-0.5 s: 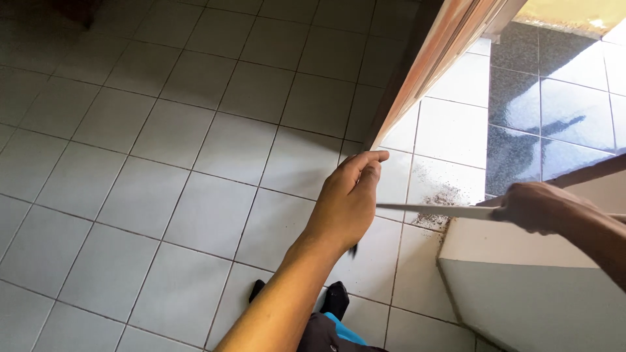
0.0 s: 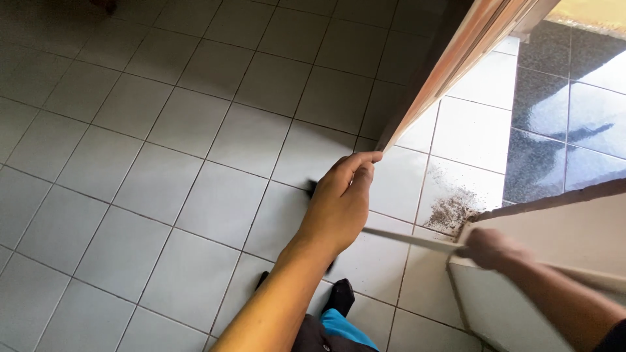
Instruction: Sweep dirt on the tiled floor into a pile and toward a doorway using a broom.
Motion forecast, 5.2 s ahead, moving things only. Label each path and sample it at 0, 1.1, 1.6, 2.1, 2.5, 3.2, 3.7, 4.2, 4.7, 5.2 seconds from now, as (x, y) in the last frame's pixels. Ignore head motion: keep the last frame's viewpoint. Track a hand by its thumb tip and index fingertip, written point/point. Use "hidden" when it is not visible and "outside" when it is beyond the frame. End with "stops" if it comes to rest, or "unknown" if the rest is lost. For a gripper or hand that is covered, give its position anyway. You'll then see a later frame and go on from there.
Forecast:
long-handled broom with black bristles: (421, 242) (468, 246) (499, 212) (509, 158) (475, 206) (507, 161) (482, 203) (500, 186) (468, 229) (462, 248)
left hand: (367, 165)/(380, 157) (419, 171)/(432, 166) (412, 163)/(423, 155) (413, 164)/(421, 156) (419, 166)/(428, 157) (400, 166)/(407, 158) (413, 163)/(420, 152) (421, 163)/(431, 156) (419, 159)/(429, 154) (406, 161)/(419, 156)
right hand: (461, 253)/(471, 261) (533, 259)/(550, 264) (617, 202)/outside (605, 170)/outside (539, 205)/(554, 210) (578, 177)/(591, 177) (549, 196)/(576, 199) (567, 194)/(588, 200) (515, 235)/(535, 245) (516, 258)/(528, 260)

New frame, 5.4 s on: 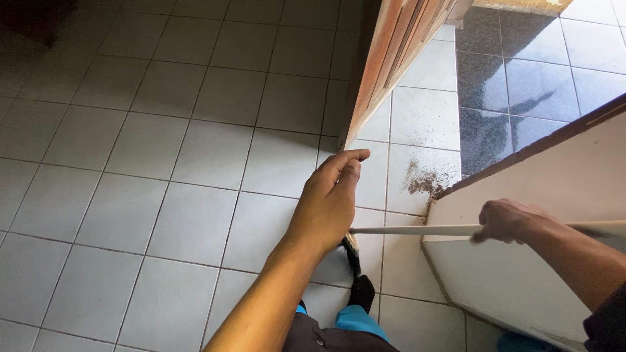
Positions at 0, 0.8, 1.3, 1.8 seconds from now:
long-handled broom with black bristles: (430, 231) (431, 217) (430, 216) (421, 216)
right hand: (478, 244)/(484, 227) (486, 216)/(486, 214) (476, 226)/(479, 214) (434, 216)/(440, 196)

